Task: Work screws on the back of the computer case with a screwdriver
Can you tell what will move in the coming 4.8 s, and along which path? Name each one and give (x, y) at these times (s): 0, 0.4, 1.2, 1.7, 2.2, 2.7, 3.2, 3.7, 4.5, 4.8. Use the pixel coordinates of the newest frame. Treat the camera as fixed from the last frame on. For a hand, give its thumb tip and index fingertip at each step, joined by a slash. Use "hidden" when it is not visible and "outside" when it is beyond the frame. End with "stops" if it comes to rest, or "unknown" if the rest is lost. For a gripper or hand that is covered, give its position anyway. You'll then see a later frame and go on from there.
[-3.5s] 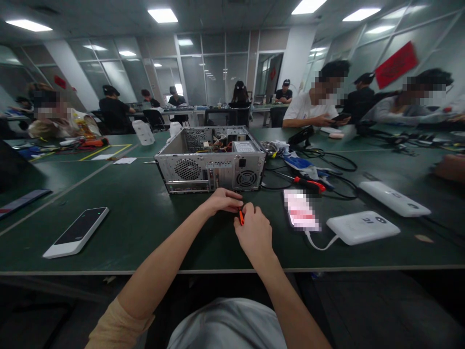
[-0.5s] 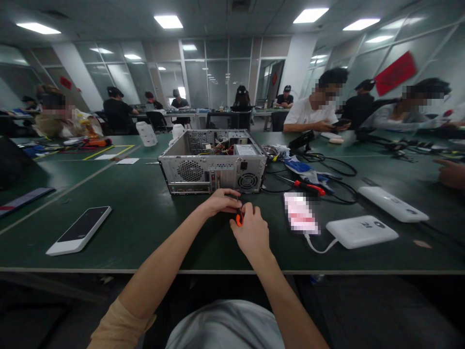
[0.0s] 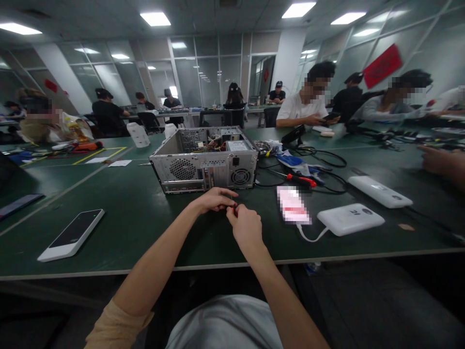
left hand: (236, 205)/(238, 197) (239, 202)/(234, 199) (236, 202)/(236, 198) (236, 204)/(236, 201) (235, 201)/(238, 198) (234, 201)/(235, 198) (234, 201)/(230, 196) stops
right hand: (230, 209)/(236, 214) (228, 214)/(233, 212) (230, 211)/(234, 211) (230, 212)/(236, 207) (235, 206)/(239, 208) (230, 211)/(237, 203) (232, 210)/(235, 208) stops

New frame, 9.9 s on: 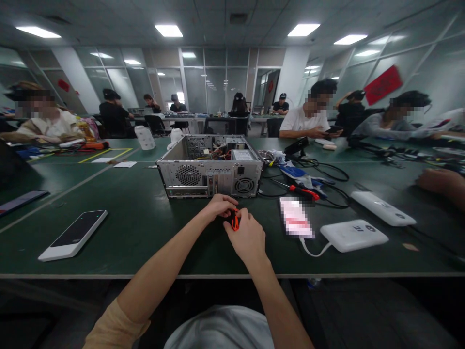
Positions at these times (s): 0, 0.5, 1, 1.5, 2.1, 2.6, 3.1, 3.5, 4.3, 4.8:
right hand: (230, 218)/(237, 216) (239, 215)/(239, 220) (234, 218)/(239, 217) (231, 218)/(239, 216) (232, 223)/(236, 219) (236, 216)/(236, 218) (230, 224)/(237, 218) (230, 220)/(238, 218) (233, 219)/(236, 212) (234, 222)/(236, 218)

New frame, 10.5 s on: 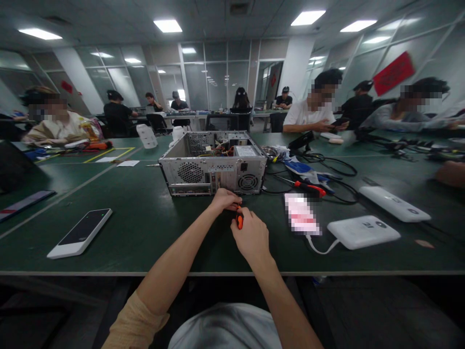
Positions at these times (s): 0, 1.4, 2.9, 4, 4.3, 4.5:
orange and black screwdriver: (240, 219) (238, 207) (238, 210) (240, 205) hidden hidden
left hand: (243, 200)/(241, 201) (242, 198)/(240, 200) (242, 198)/(238, 202) (219, 172)/(218, 177) (227, 171)/(220, 155) (231, 174)/(225, 154)
right hand: (237, 219)/(238, 214) (235, 212)/(237, 206) (238, 214)/(238, 209) (238, 210)/(239, 205) (237, 213)/(235, 206) (239, 215)/(236, 207)

